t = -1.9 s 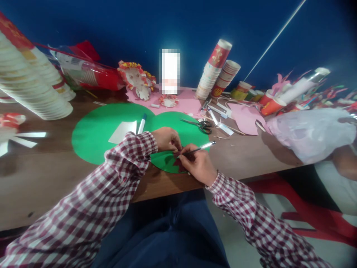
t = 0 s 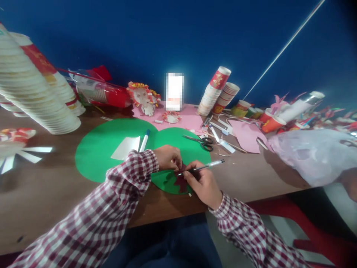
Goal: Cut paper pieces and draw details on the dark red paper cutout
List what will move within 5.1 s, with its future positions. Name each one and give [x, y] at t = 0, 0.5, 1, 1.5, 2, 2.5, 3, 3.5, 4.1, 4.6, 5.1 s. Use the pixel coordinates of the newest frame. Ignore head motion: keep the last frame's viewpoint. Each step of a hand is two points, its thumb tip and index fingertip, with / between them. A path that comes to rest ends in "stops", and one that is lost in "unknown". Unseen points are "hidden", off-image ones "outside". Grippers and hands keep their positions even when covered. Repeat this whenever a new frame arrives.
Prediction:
clear ballpoint pen with black grip: [201, 168] [203, 167] [210, 165] [210, 164] [196, 195] [195, 197] [195, 197] [196, 198] [207, 181] [201, 176] [200, 177]
right hand: [185, 172]/[186, 174] [187, 172]/[188, 173] [193, 167]/[193, 168] [194, 164]/[194, 166] [186, 186]/[179, 180] [185, 185]/[178, 180] [185, 186]/[178, 180] [185, 185]/[178, 181] [189, 177]/[184, 173] [184, 177]/[185, 177] [184, 178]/[184, 177]

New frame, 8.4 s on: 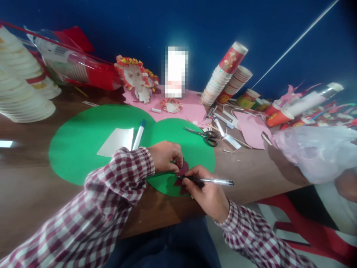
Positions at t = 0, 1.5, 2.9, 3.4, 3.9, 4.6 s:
clear ballpoint pen with black grip: [205, 180] [208, 180] [207, 181] [207, 181] [225, 176] [206, 182]
right hand: [185, 181]/[186, 179] [186, 181]/[188, 181] [186, 181]/[188, 182] [186, 183]/[186, 182] [200, 173]/[201, 173] [186, 184]/[188, 183]

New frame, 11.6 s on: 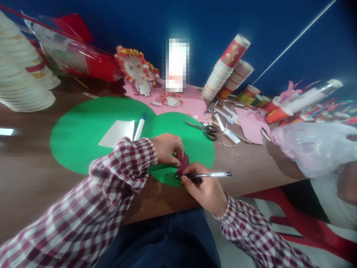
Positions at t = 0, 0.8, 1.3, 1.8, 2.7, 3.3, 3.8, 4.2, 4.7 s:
clear ballpoint pen with black grip: [204, 175] [218, 165] [220, 165] [220, 168] [218, 169] [219, 169] [219, 169] [218, 170] [211, 172]
right hand: [183, 179]/[183, 177] [203, 162]/[203, 165] [205, 161]/[205, 164] [201, 166]/[203, 169] [196, 169]/[199, 172] [198, 168]/[199, 172] [198, 168]/[200, 173] [197, 169]/[198, 173] [190, 175]/[193, 175]

